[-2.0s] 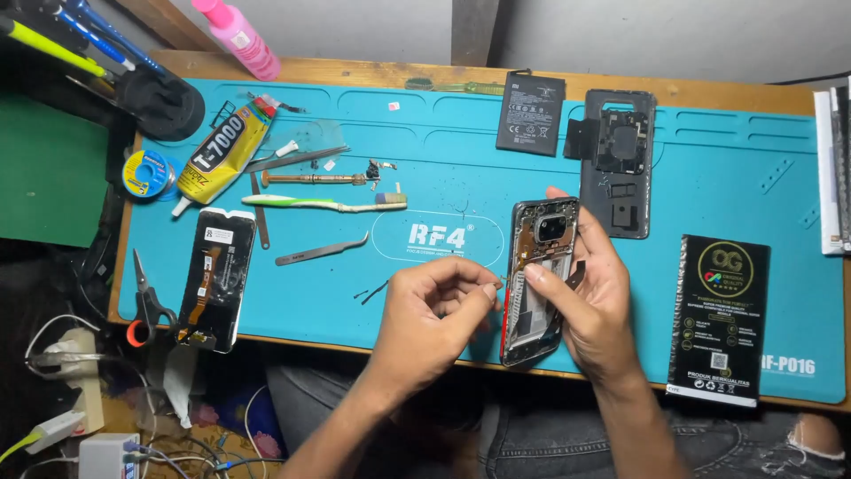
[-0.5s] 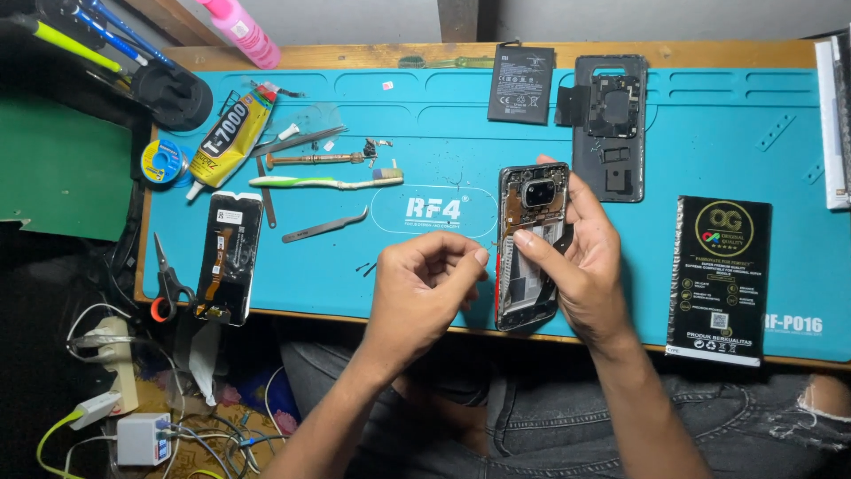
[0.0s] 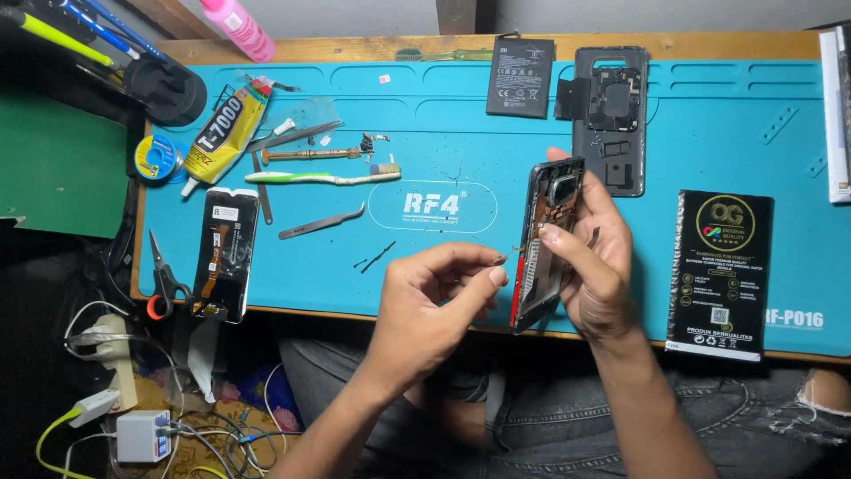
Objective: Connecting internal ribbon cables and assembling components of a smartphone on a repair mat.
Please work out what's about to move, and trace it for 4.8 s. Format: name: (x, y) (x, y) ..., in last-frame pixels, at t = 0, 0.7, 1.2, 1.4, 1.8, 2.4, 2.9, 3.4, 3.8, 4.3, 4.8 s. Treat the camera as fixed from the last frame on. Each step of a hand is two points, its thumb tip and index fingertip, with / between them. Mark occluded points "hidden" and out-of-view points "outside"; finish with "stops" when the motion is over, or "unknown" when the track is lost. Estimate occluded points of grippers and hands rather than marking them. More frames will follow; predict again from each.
opened smartphone body: (547, 245) (566, 297) (521, 263) (519, 264) (519, 263) (511, 265) (511, 263) (509, 261) (511, 261) (539, 245) (510, 260)
tiny dark phone part: (504, 259) (479, 261) (461, 263) (460, 263) (462, 262) (451, 265) (456, 271) (453, 271) (454, 269) hidden hidden
left hand: (496, 275)/(501, 259) (454, 255)/(469, 236) (446, 267)/(467, 260) (433, 257)/(457, 262) (436, 255)/(459, 262) (437, 263)/(456, 270) (439, 273)/(455, 271) (442, 274)/(452, 275) (439, 267)/(453, 271) (433, 253)/(448, 239) (460, 255)/(471, 243)
right hand: (539, 235)/(557, 160) (555, 319)/(566, 299) (525, 325)/(508, 313) (515, 321)/(507, 314) (514, 319)/(510, 316) (507, 327)/(509, 313) (507, 319)/(510, 312) (506, 316)/(505, 309) (511, 316)/(507, 308) (546, 243)/(586, 147) (505, 245)/(553, 160)

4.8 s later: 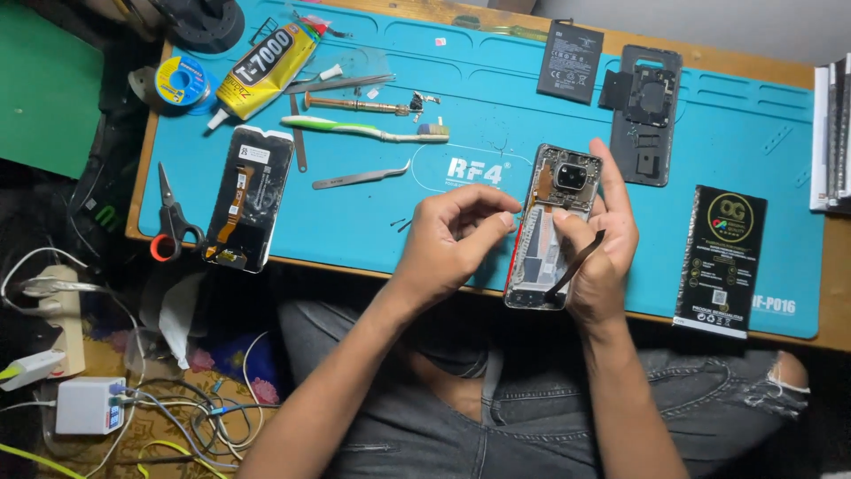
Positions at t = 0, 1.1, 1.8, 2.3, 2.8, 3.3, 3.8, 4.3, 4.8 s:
left hand: (505, 221)/(516, 211) (503, 220)/(508, 215) (501, 221)/(508, 224) (498, 219)/(504, 226) (499, 224)/(507, 210) (504, 224)/(514, 206) (503, 217)/(506, 215) (506, 223)/(513, 215) (509, 222)/(512, 201)
right hand: (555, 213)/(599, 142) (551, 215)/(597, 142) (551, 213)/(598, 140) (547, 214)/(598, 142) (548, 210)/(607, 141) (551, 207)/(613, 141) (540, 212)/(602, 142) (548, 207)/(610, 142) (544, 201)/(631, 135)

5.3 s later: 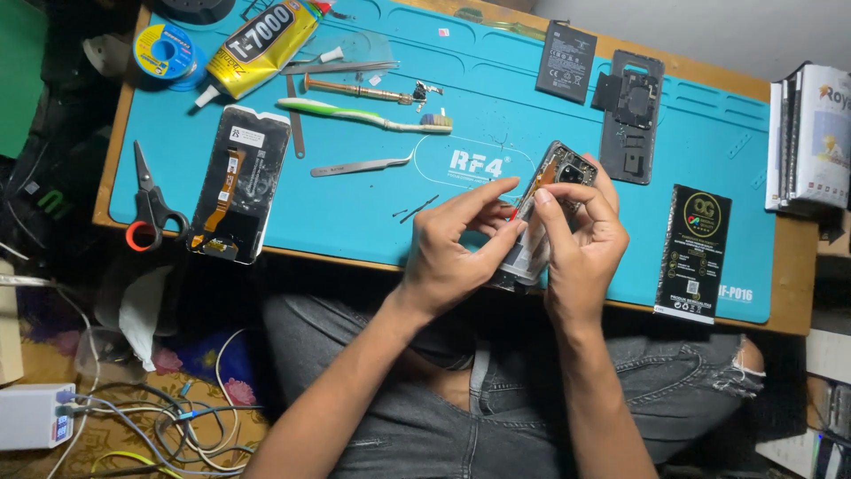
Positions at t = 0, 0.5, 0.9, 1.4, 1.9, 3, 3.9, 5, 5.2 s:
left hand: (518, 220)/(517, 180) (514, 218)/(514, 178) (516, 218)/(516, 180) (515, 218)/(513, 177) (513, 216)/(511, 175) (498, 197)/(511, 192) (498, 194)/(508, 192) (502, 199)/(513, 189) (503, 199)/(509, 188)
right hand: (534, 193)/(541, 191) (541, 204)/(546, 200) (525, 181)/(536, 184) (536, 182)/(543, 189) (538, 184)/(545, 189) (540, 190)/(564, 147) stops

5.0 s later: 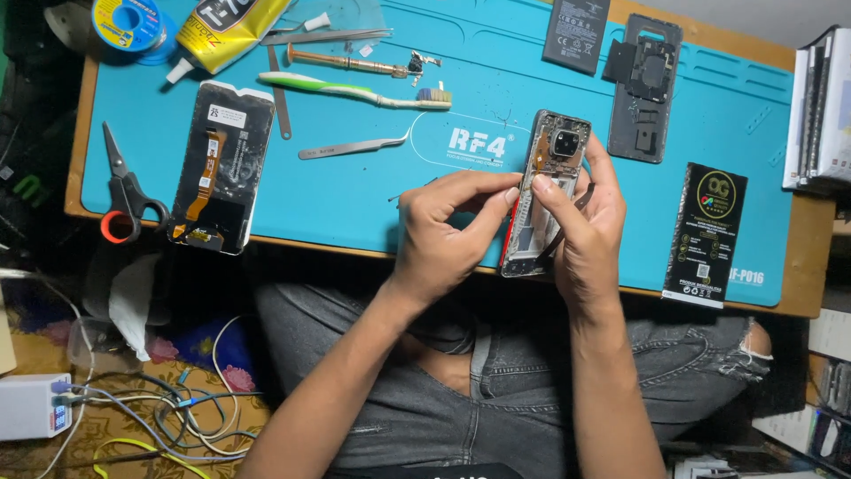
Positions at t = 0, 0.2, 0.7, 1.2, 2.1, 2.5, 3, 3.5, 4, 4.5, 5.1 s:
opened smartphone body: (545, 194) (544, 200) (544, 201) (552, 196) (554, 200) (554, 200) (574, 206) (587, 204) (591, 213) (580, 221) (574, 224)
left hand: (507, 186)/(520, 176) (509, 186)/(516, 174) (514, 189)/(517, 177) (518, 193)/(524, 177) (518, 197)/(525, 182) (520, 198)/(527, 183) (579, 197)/(575, 121) (585, 190)/(587, 129) (600, 213)/(601, 109) (592, 232)/(599, 117) (588, 234)/(598, 121)
right hand: (539, 181)/(573, 129) (540, 183)/(573, 128) (544, 190)/(575, 125) (581, 176)/(585, 113) (548, 194)/(589, 118) (550, 193)/(587, 119) (588, 192)/(599, 129) (592, 190)/(603, 126) (595, 195)/(600, 121) (585, 211)/(584, 134) (579, 208)/(581, 133)

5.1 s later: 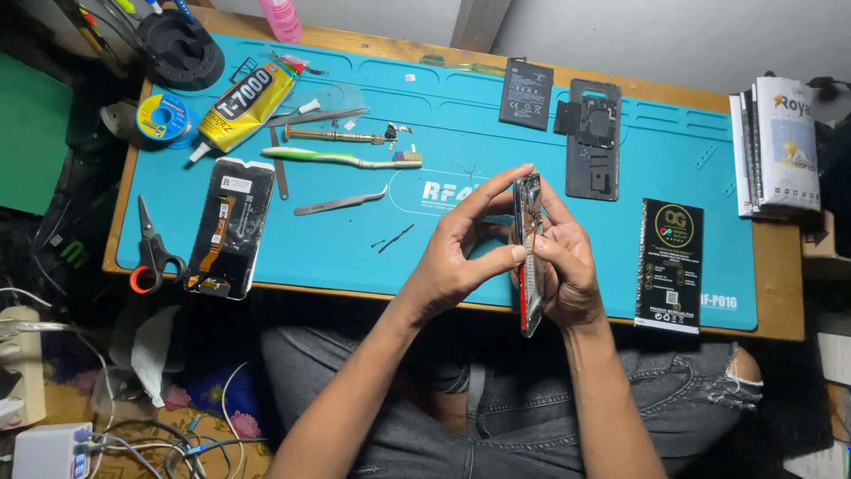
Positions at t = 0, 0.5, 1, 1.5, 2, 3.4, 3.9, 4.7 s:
opened smartphone body: (529, 253) (528, 252) (528, 251) (529, 250) (530, 252) (541, 221) (543, 223) (532, 230)
left hand: (530, 258)/(528, 168) (524, 257)/(529, 168) (522, 258)/(529, 167) (520, 256)/(528, 167) (522, 259)/(530, 167) (517, 220)/(527, 190) (391, 216)/(394, 193) (397, 239)/(395, 232)
right hand: (535, 240)/(533, 178) (535, 240)/(536, 178) (534, 242)/(537, 180) (536, 240)/(539, 180) (537, 243)/(539, 183) (623, 212)/(569, 170) (606, 196)/(558, 157) (597, 201)/(544, 165)

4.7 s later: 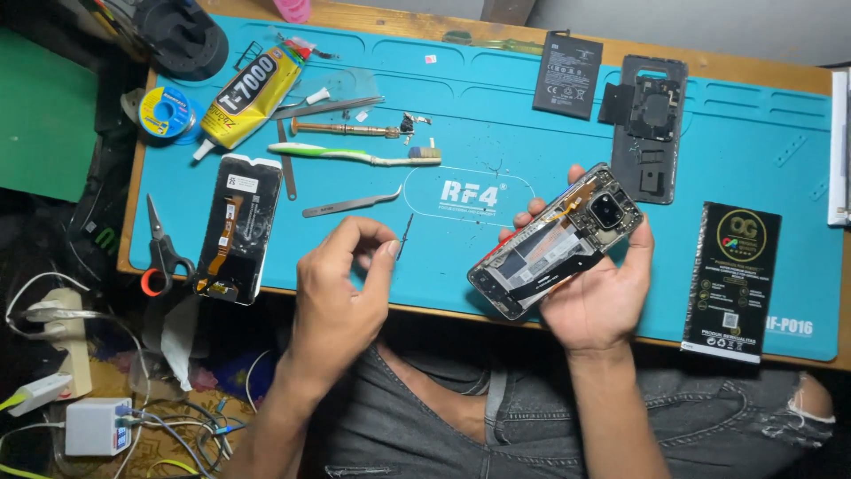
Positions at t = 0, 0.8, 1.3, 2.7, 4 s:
long thin black strip: (404, 239) (432, 226) stops
left hand: (392, 252)/(391, 245) (520, 229)/(528, 217) (536, 231)/(543, 211) (545, 238)/(554, 211) (535, 238)/(538, 222)
right hand: (639, 214)/(576, 166) (644, 219)/(573, 172) (645, 222)/(580, 179) (650, 227)/(581, 185) (642, 224)/(577, 183)

